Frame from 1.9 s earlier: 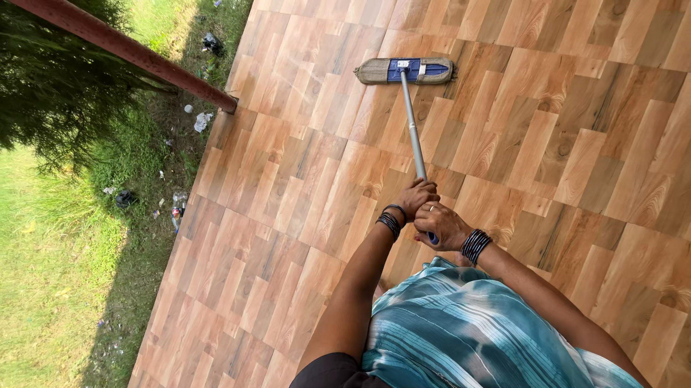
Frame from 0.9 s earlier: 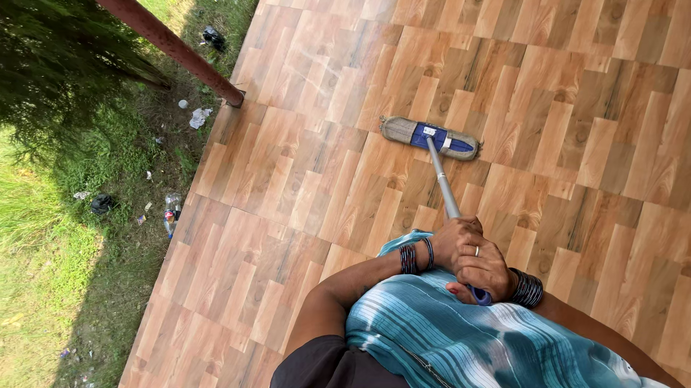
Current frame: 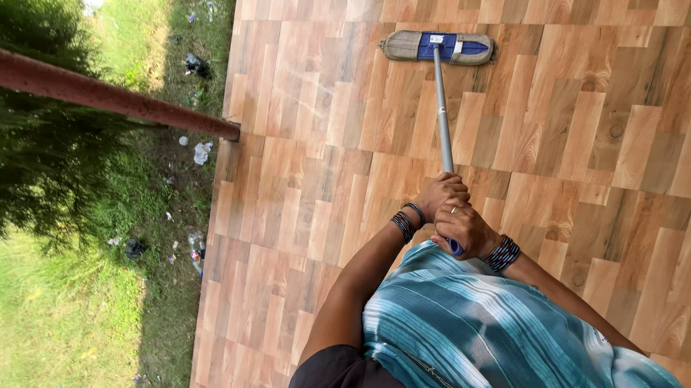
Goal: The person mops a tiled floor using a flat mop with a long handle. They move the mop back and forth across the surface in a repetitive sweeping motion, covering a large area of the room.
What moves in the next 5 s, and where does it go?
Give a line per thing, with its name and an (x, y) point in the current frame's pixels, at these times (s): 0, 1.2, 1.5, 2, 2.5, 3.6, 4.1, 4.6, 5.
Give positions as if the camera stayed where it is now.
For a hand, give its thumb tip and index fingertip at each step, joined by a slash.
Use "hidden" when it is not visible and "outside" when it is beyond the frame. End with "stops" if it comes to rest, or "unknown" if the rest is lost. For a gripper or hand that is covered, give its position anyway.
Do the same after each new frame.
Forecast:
flat mop with blue head and long grey handle: (442, 110) (449, 112) (448, 104) (451, 73) (435, 16) (478, 65) outside outside outside
left hand: (463, 210)/(459, 204) (489, 214)/(497, 193) (483, 210)/(489, 191) (472, 183)/(471, 175) (431, 117)/(437, 110) (512, 182)/(522, 160) (502, 125)/(507, 115) (452, 44)/(461, 34) (458, 75)/(463, 64)
right hand: (433, 239)/(442, 235) (458, 231)/(483, 226) (445, 230)/(470, 223) (433, 205)/(452, 204) (406, 143)/(416, 136) (486, 181)/(505, 181) (473, 122)/(489, 122) (435, 49)/(443, 41) (440, 93)/(448, 85)

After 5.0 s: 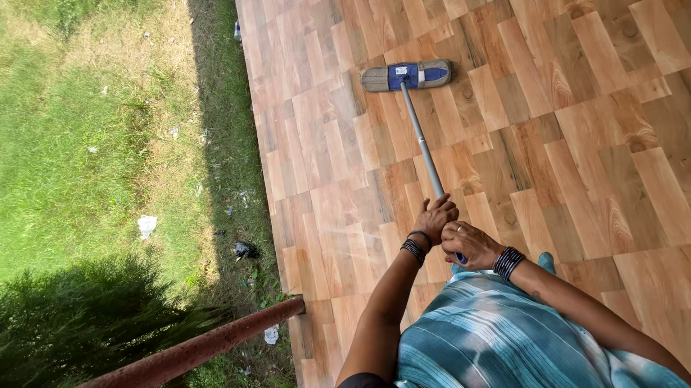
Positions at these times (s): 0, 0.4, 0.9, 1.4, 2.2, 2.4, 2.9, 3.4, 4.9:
flat mop with blue head and long grey handle: (421, 140) (455, 201) (476, 278) (448, 238) (400, 174) (411, 196) (465, 283) (465, 267) (468, 326)
left hand: (454, 228)/(454, 218) (519, 272)/(510, 266) (587, 372)/(593, 354) (549, 325)/(551, 307) (444, 246)/(444, 235) (460, 270)/(459, 260) (578, 365)/(570, 346) (563, 369)/(563, 348) outside
right hand: (446, 261)/(451, 253) (515, 329)/(531, 322) outside (545, 374)/(561, 369) (447, 288)/(448, 276) (461, 313)/(465, 302) outside outside outside

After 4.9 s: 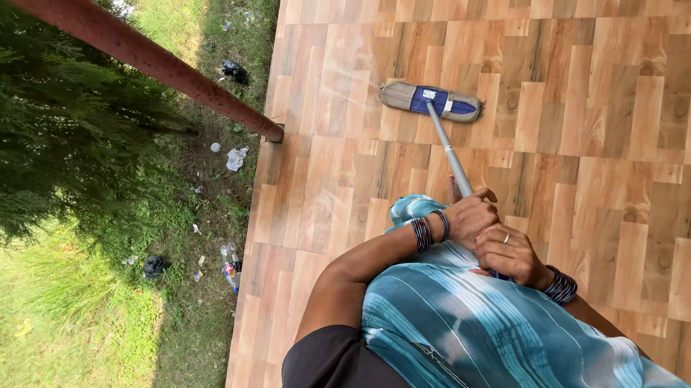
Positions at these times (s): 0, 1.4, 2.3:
flat mop with blue head and long grey handle: (448, 148) (434, 66) (464, 129)
left hand: (486, 246)/(490, 231) (437, 161)/(437, 158) (493, 235)/(497, 219)
right hand: (468, 272)/(486, 263) (419, 199)/(425, 187) (470, 262)/(492, 253)

